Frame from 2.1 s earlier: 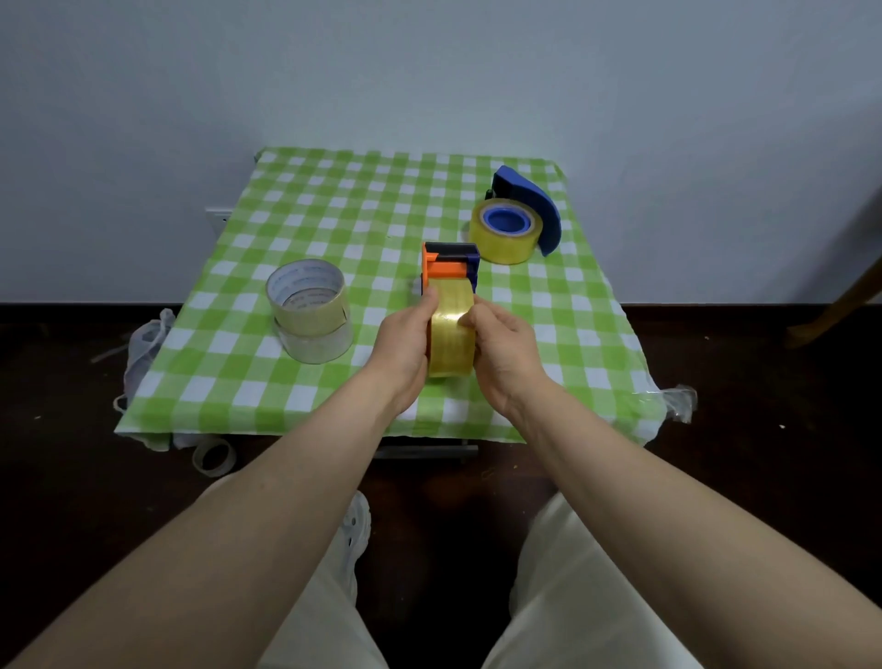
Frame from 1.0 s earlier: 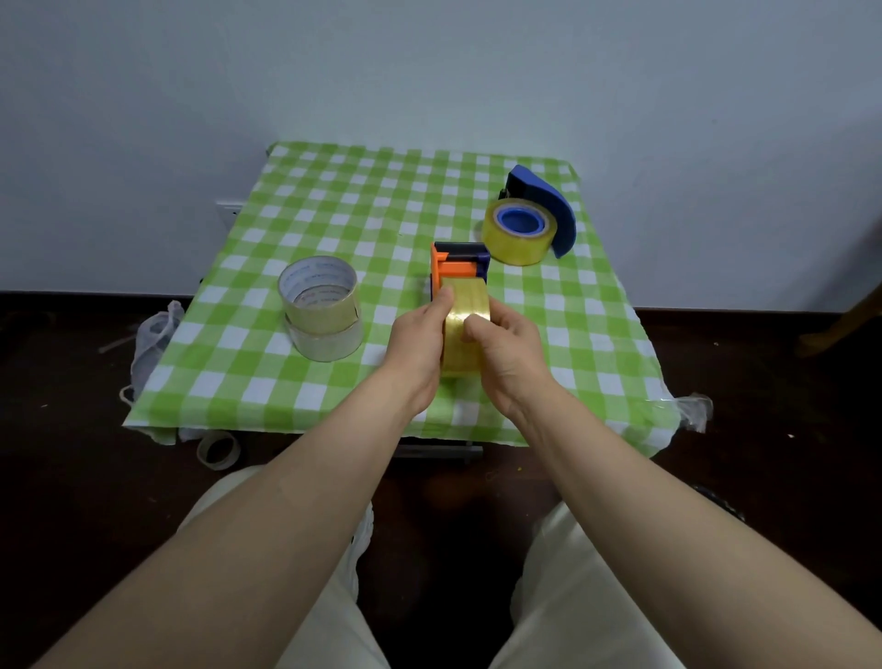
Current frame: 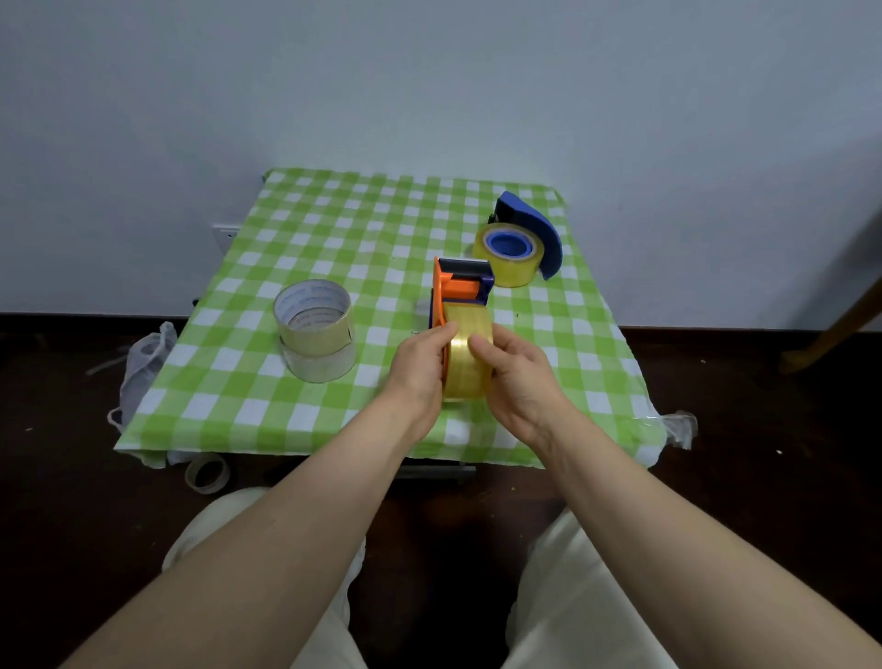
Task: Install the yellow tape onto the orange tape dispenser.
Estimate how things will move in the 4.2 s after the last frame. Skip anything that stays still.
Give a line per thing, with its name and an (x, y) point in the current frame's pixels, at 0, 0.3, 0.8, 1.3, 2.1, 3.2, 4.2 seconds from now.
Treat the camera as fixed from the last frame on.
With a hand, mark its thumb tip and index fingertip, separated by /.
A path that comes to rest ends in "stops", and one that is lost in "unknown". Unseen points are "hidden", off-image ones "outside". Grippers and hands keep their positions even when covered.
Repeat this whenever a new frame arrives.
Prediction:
left hand: (456, 325)/(484, 327) (450, 328)/(472, 335) (447, 333)/(465, 340) (478, 334)/(478, 345) (465, 336)/(477, 342) (457, 339)/(477, 340) (454, 337)/(478, 343)
right hand: (468, 342)/(454, 327) (471, 324)/(454, 325) (466, 362)/(456, 334) (461, 400)/(461, 333) (478, 333)/(473, 338) (455, 365)/(465, 332) (469, 362)/(469, 331)

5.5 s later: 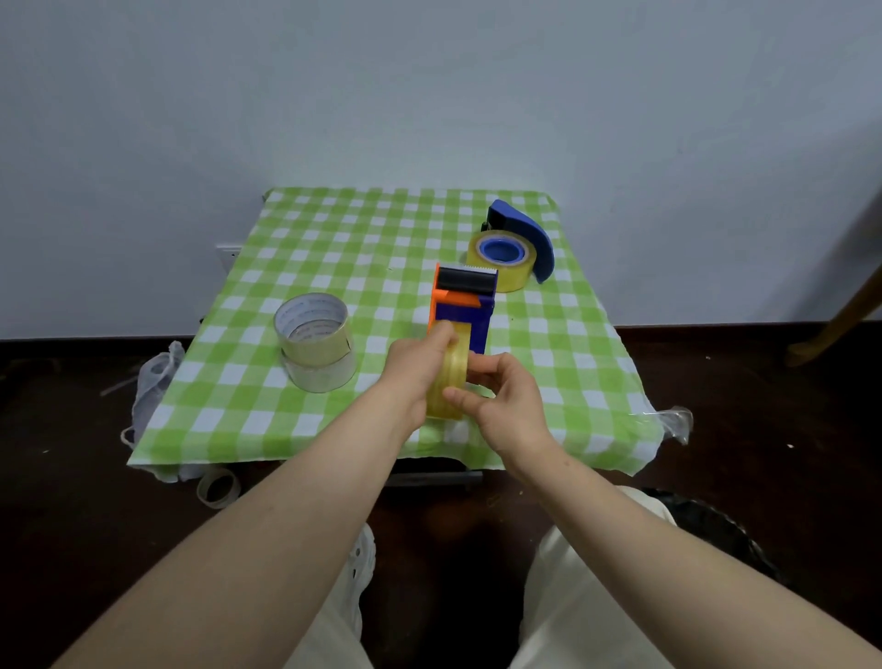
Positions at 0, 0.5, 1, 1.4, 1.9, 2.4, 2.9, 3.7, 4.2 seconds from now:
yellow tape roll: (451, 370) (451, 362) (452, 349) stops
orange and navy tape dispenser: (460, 308) (458, 301) (450, 294) (445, 293) (448, 294) (450, 293) (450, 293) (443, 294) (435, 294)
left hand: (457, 337)/(466, 350) (453, 371)/(468, 351) (444, 336)/(456, 332) (443, 340)/(452, 324) (444, 328)/(447, 326) (453, 334)/(457, 325) (459, 326)/(455, 326) (456, 340)/(459, 316) (464, 339)/(463, 316)
right hand: (443, 394)/(462, 366) (453, 379)/(464, 353) (461, 353)/(464, 326) (460, 349)/(463, 324) (460, 346)/(463, 324) (459, 346)/(462, 323) (461, 346)/(464, 323) (453, 314)/(449, 309) (443, 317)/(456, 296)

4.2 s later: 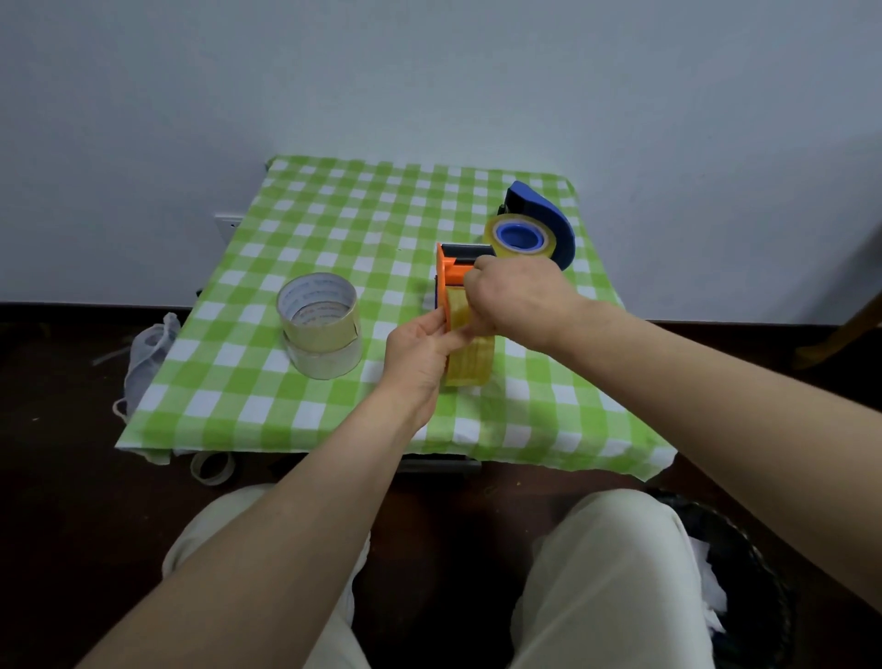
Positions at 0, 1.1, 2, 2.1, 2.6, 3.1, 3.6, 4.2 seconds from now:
left hand: (482, 332)/(483, 307) (475, 326)/(477, 303) (481, 322)/(468, 301) (479, 322)/(473, 302) (483, 315)/(464, 299) (482, 317)/(469, 300) stops
right hand: (461, 307)/(475, 284) (496, 281)/(489, 292) (491, 284)/(496, 300) (494, 282)/(498, 300) (486, 294)/(480, 292) (495, 281)/(490, 291) (473, 299)/(466, 284) (478, 295)/(477, 284)

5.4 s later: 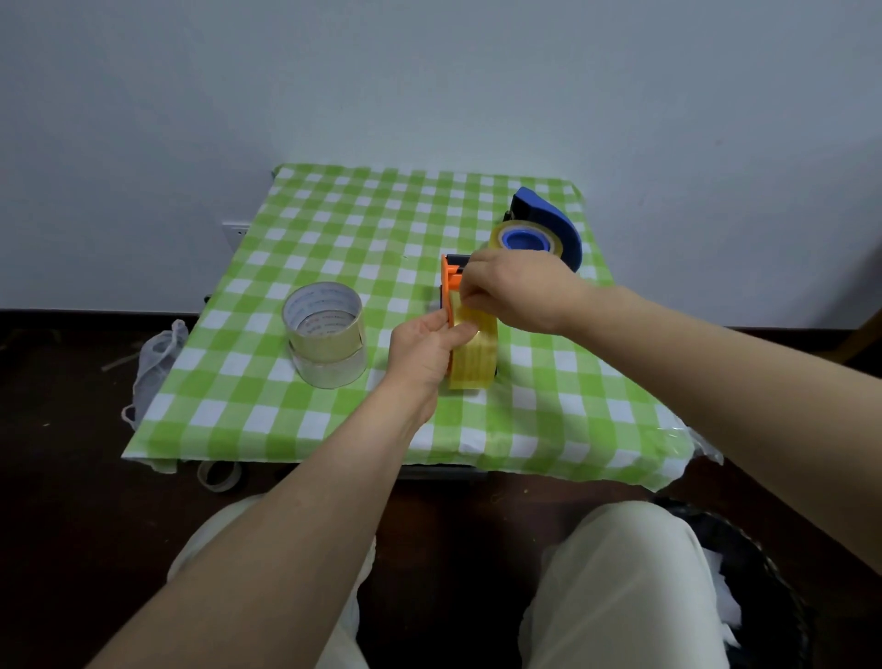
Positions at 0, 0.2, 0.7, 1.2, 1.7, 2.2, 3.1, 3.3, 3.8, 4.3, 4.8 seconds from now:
yellow tape roll: (473, 341) (474, 341) (474, 342) (480, 342) (522, 334) (571, 328) (508, 329) (504, 331) (491, 346) (483, 356) (479, 359)
orange and navy tape dispenser: (453, 288) (455, 289) (455, 288) (471, 290) (473, 312) (490, 303) (512, 266) (498, 268) (466, 295) (482, 292) (477, 294)
left hand: (479, 329)/(476, 311) (481, 330)/(477, 314) (479, 331)/(480, 313) (469, 325)/(480, 313) (466, 308)/(452, 310) (463, 302)/(458, 302) (487, 269)/(505, 297) (516, 320)/(502, 307) (507, 336)/(494, 319) (498, 348)/(504, 330) (500, 371)/(497, 344)
right hand: (465, 288)/(465, 288) (467, 282)/(475, 283) (463, 286)/(470, 285) (463, 360)/(488, 350) (521, 351)/(527, 326) (600, 315)/(588, 291) (525, 306)/(524, 295) (509, 304)/(516, 289) (493, 301)/(470, 323) (491, 330)/(462, 315) (480, 308)/(480, 304)

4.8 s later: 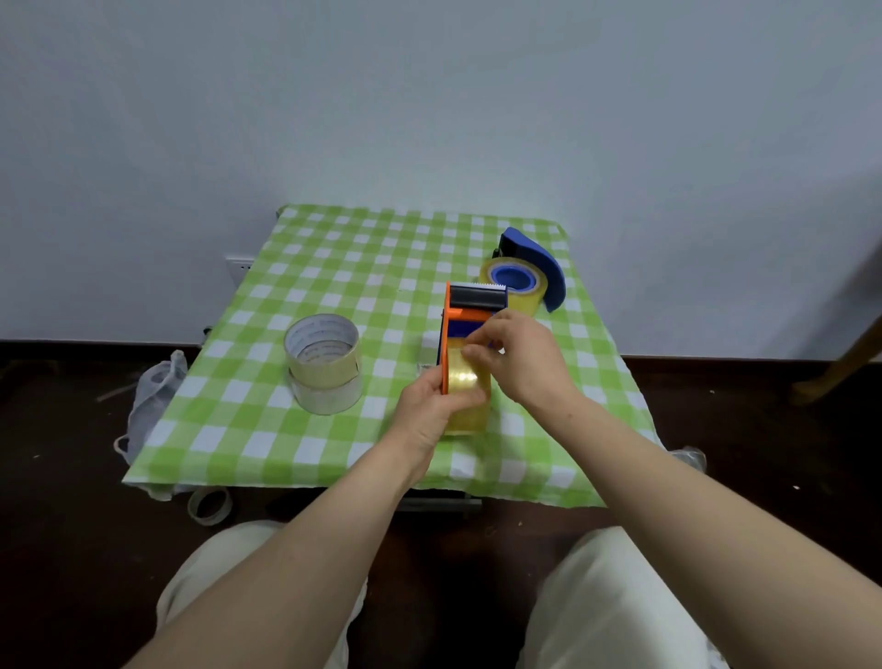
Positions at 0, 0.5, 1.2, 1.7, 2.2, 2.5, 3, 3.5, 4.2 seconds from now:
yellow tape roll: (467, 386) (467, 387) (461, 389) (462, 382) (469, 388) (468, 385) (470, 383) (480, 387) (493, 391)
orange and navy tape dispenser: (464, 326) (459, 325) (461, 326) (466, 320) (473, 326) (472, 321) (473, 320) (489, 327) (495, 330)
left hand: (486, 398)/(483, 372) (488, 384)/(484, 372) (484, 381)/(483, 375) (478, 353)/(480, 369) (501, 385)/(490, 373) (503, 384)/(495, 381) (501, 364)/(494, 372) (490, 368)/(499, 373) (524, 355)/(498, 373)
right hand: (467, 339)/(468, 335) (480, 331)/(474, 320) (462, 344)/(473, 334) (470, 316)/(476, 311) (483, 325)/(491, 302) (471, 321)/(478, 317) (477, 315)/(481, 319) (494, 309)/(505, 322) (518, 326)/(525, 333)

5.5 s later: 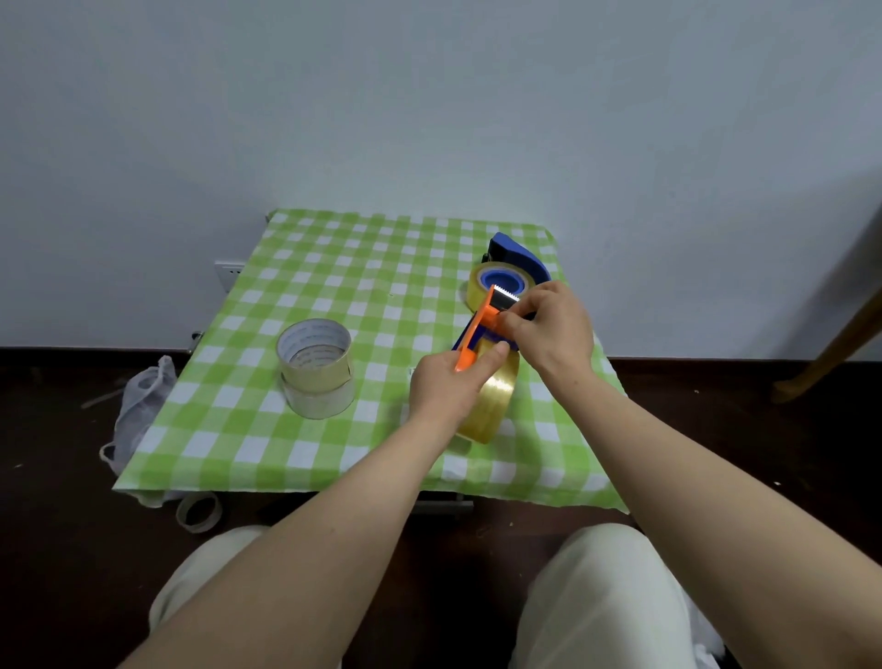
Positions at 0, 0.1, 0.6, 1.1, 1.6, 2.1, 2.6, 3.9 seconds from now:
yellow tape roll: (488, 392) (488, 391) (481, 386) (470, 387) (461, 393) (451, 390) (444, 385) (429, 400)
orange and navy tape dispenser: (485, 331) (485, 331) (480, 328) (471, 329) (462, 335) (457, 334) (452, 332) (458, 356)
left hand: (505, 342)/(464, 378) (506, 341)/(465, 377) (529, 383)/(494, 377) (507, 377)/(488, 375) (499, 381)/(481, 380) (487, 376)/(474, 379) (468, 399)/(448, 376) (448, 366)/(447, 387)
right hand: (502, 314)/(508, 322) (502, 312)/(508, 322) (497, 310)/(503, 311) (488, 305)/(493, 306) (478, 309)/(481, 317) (469, 297)/(473, 301) (463, 292)/(469, 299) (472, 298)/(481, 305)

